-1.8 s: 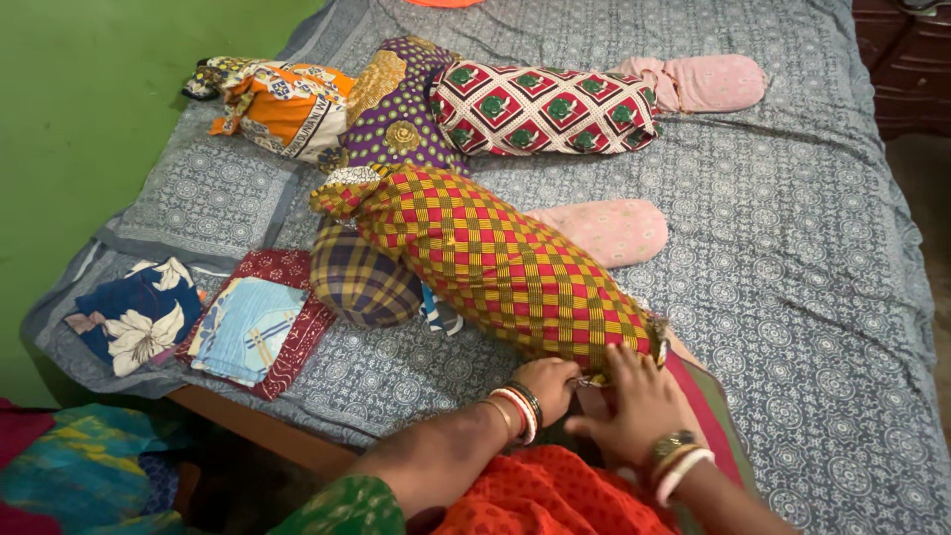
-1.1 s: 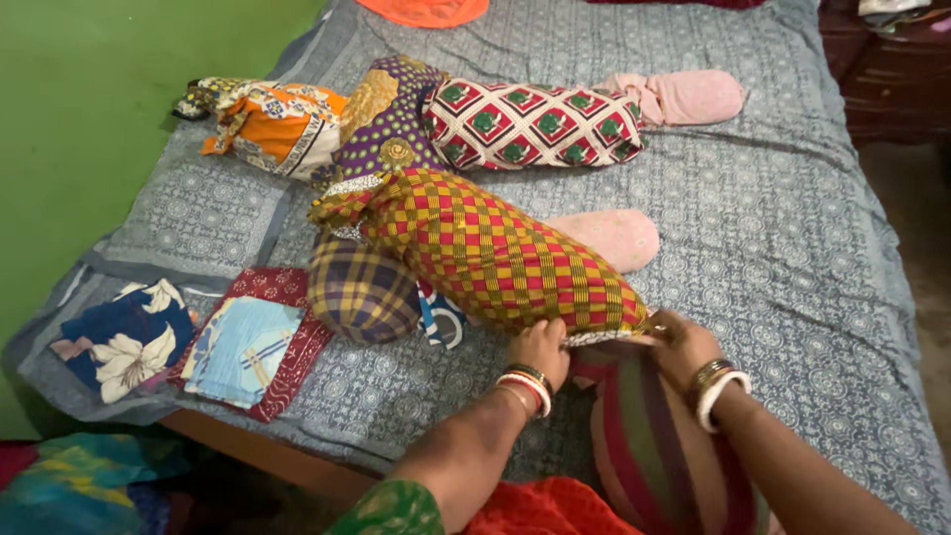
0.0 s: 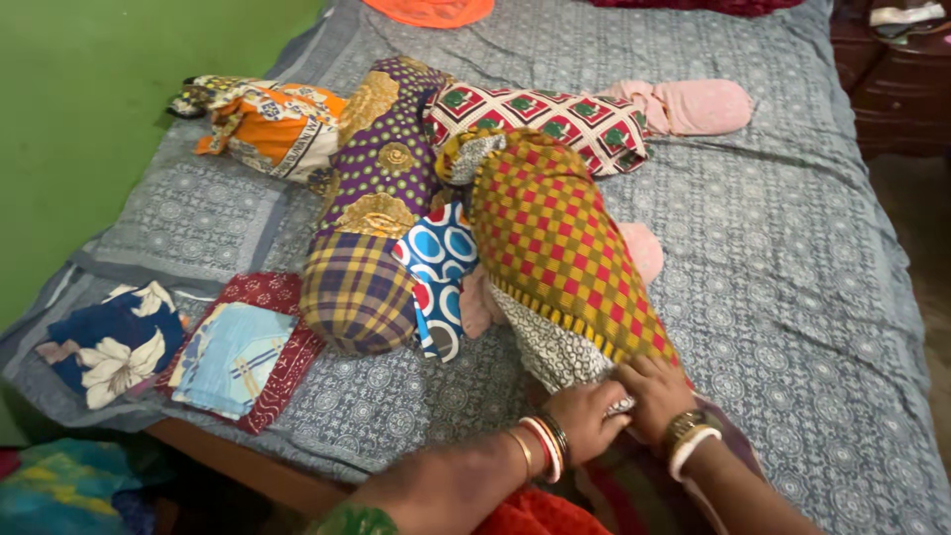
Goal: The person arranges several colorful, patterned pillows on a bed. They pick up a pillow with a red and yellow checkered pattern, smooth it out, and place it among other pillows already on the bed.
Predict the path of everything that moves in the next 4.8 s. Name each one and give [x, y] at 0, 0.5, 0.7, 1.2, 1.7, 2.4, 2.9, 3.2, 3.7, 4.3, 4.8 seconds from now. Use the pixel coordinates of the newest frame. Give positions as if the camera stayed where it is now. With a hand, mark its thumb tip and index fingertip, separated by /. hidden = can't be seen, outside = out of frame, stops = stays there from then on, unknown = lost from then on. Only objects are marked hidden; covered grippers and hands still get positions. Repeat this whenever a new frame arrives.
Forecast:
red and yellow checkered pillow cover: [565, 260] [558, 268] [568, 283] [565, 297] [566, 297] [563, 277] [563, 226] [566, 253] [556, 245] [541, 251] [545, 272]
striped bolster pillow: [646, 479] [647, 476] [665, 500] [685, 534] [694, 530] [717, 501] [569, 415] [560, 447] [558, 437] [536, 448] [545, 464]
left hand: [622, 418]/[617, 403] [526, 370]/[525, 357] [546, 428]/[553, 423] [587, 466]/[580, 458] [574, 457]/[565, 449] [543, 387]/[545, 381] [491, 243]/[489, 236] [526, 342]/[527, 332] [485, 335]/[490, 325] [500, 367]/[510, 358] [511, 394]/[500, 399]
right hand: [616, 402]/[608, 367] [659, 416]/[660, 399] [681, 401]/[683, 400] [718, 431]/[712, 423] [639, 466]/[665, 412] [651, 408]/[648, 390] [619, 311]/[626, 317] [627, 369]/[637, 373] [621, 377]/[626, 365] [569, 379]/[575, 379] [588, 411]/[592, 403]

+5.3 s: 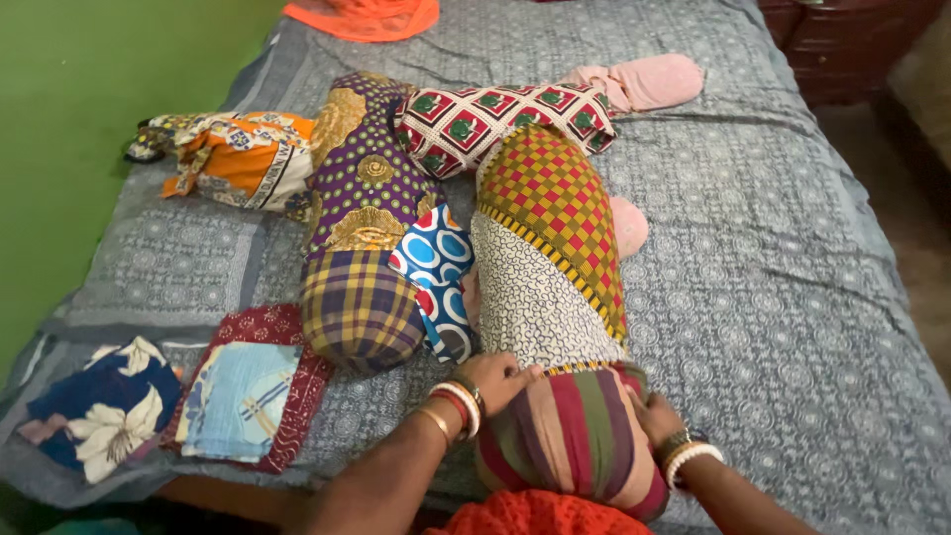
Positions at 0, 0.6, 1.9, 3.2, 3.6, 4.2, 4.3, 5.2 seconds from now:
red and yellow checkered pillow cover: [547, 245] [490, 252] [463, 251] [491, 264] [498, 258] [506, 244] [503, 238] [468, 335]
striped bolster pillow: [569, 438] [465, 447] [454, 437] [490, 435] [484, 417] [487, 383] [505, 371] [648, 366]
left hand: [538, 368]/[510, 379] [477, 356]/[454, 340] [455, 391]/[448, 385] [438, 302]/[440, 310] [448, 288]/[441, 302] [457, 280]/[453, 290] [455, 262]/[455, 272] [462, 392]/[462, 397]
right hand: [623, 383]/[642, 396] [447, 416]/[446, 398] [526, 355]/[524, 346] [555, 315]/[578, 330] [524, 281]/[547, 313] [527, 278]/[548, 269] [529, 252]/[548, 247] [566, 317]/[583, 308]

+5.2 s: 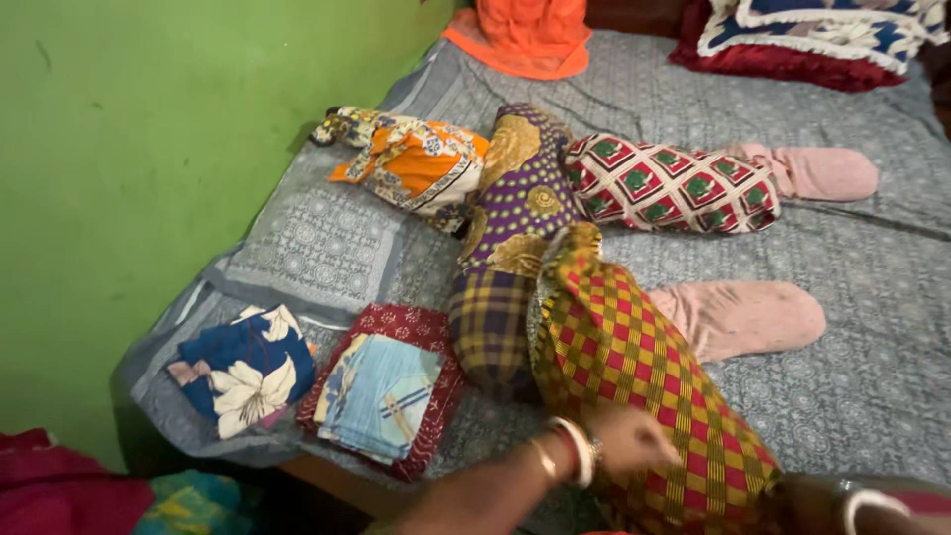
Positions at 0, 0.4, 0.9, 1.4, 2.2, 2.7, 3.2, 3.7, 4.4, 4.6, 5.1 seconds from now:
red and yellow checkered pillow cover: [642, 394] [654, 395] [638, 370] [637, 365] [632, 374] [627, 372] [628, 382] [654, 363] [669, 371] [676, 370] [693, 387]
striped bolster pillow: [899, 498] [870, 490] hidden hidden hidden hidden hidden hidden [868, 477] [867, 477] [858, 487]
left hand: [673, 462]/[658, 465] [550, 330]/[541, 325] [542, 314]/[542, 314] [555, 356]/[558, 355] [529, 323]/[521, 329] [524, 327]/[522, 331] [526, 381]/[526, 385] [541, 327]/[564, 324] [529, 299]/[548, 294] [538, 303]/[555, 297] [565, 343]/[575, 339]
right hand: [786, 411]/[798, 405] [745, 420]/[760, 424] [616, 300]/[603, 279] [619, 299]/[620, 302] [660, 300]/[662, 304] [665, 326]/[672, 323] [678, 375]/[682, 377] [710, 343]/[692, 334] [703, 283]/[696, 282] [704, 288]/[699, 272] [735, 330]/[738, 298]

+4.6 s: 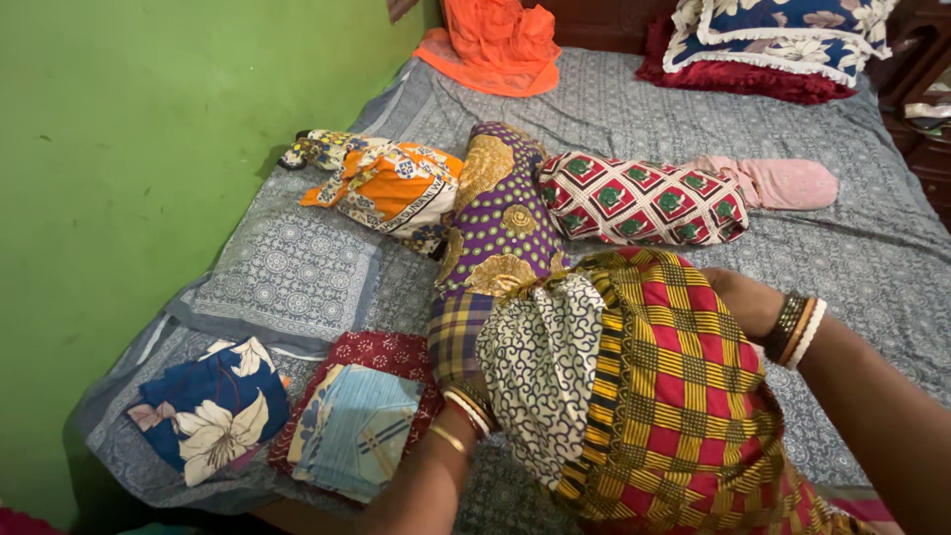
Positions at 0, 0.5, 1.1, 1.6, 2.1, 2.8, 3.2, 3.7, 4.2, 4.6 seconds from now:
red and yellow checkered pillow cover: [661, 401] [679, 417] [643, 415] [625, 431] [633, 435] [621, 445] [619, 445] [613, 431] [613, 431] [623, 424]
striped bolster pillow: [862, 510] [852, 519] hidden hidden hidden [893, 508] hidden hidden hidden hidden
left hand: [515, 337]/[532, 328] [545, 378]/[556, 370] [531, 408]/[507, 380] [570, 456]/[554, 452] [557, 439]/[538, 414] [561, 442]/[540, 431] [510, 397]/[499, 405] [536, 441]/[527, 441] [515, 404]/[489, 375] [493, 403]/[491, 398]
right hand: [683, 314]/[676, 296] [716, 354]/[716, 320] [683, 377]/[681, 349] [634, 376]/[621, 351] [660, 414]/[665, 409] [640, 439]/[625, 427] [627, 411]/[638, 403] [597, 381]/[598, 376] [649, 419]/[650, 421] [629, 324]/[634, 328]

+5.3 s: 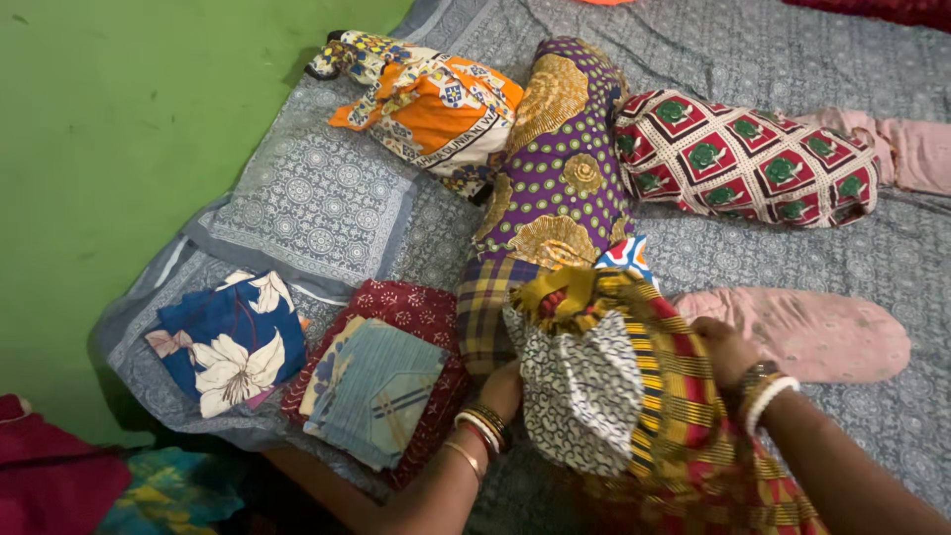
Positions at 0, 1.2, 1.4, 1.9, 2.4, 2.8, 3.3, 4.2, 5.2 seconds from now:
red and yellow checkered pillow cover: [646, 409] [680, 474] [670, 472] [704, 505] [712, 523] [702, 512] [691, 505] [734, 481] [739, 486]
left hand: [529, 368]/[540, 362] [572, 451]/[571, 452] [566, 419]/[556, 409] [620, 363]/[622, 317] [617, 384]/[621, 321] [614, 380]/[616, 320] [611, 379]/[609, 322] [647, 345]/[622, 297] [642, 337]/[616, 283]
right hand: [680, 339]/[690, 340] [701, 377]/[721, 384] [717, 400]/[708, 398] [703, 474]/[707, 450] [694, 492]/[682, 448] [673, 468]/[664, 452] [684, 454]/[674, 446] [631, 506]/[605, 443] [637, 525]/[625, 492]

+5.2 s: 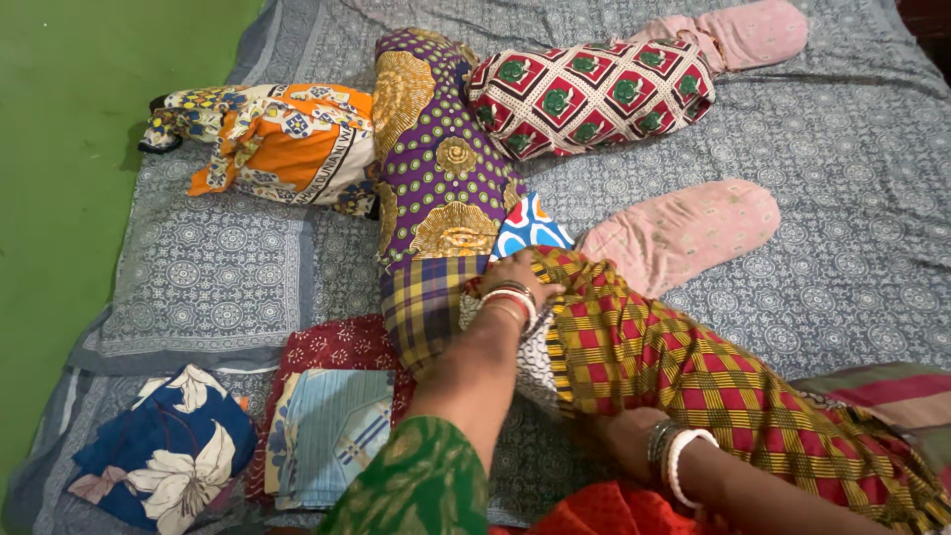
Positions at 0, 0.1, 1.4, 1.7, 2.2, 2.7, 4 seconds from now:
red and yellow checkered pillow cover: [684, 386] [679, 386] [652, 394] [655, 396] [646, 400] [645, 399] [590, 380]
striped bolster pillow: [899, 404] [896, 401] [914, 402] [911, 408] [897, 415] [885, 410] [840, 406]
left hand: [561, 288]/[523, 247] [550, 295]/[516, 261] [465, 342]/[467, 324] [488, 320]/[480, 300] [497, 313]/[484, 290] [494, 306]/[462, 293] [453, 337]/[464, 337]
right hand: [614, 459]/[595, 434] [613, 394]/[599, 380] [695, 368]/[700, 363] [689, 342]/[684, 328] [631, 351]/[635, 350] [644, 370]/[647, 353] [524, 346]/[569, 288]

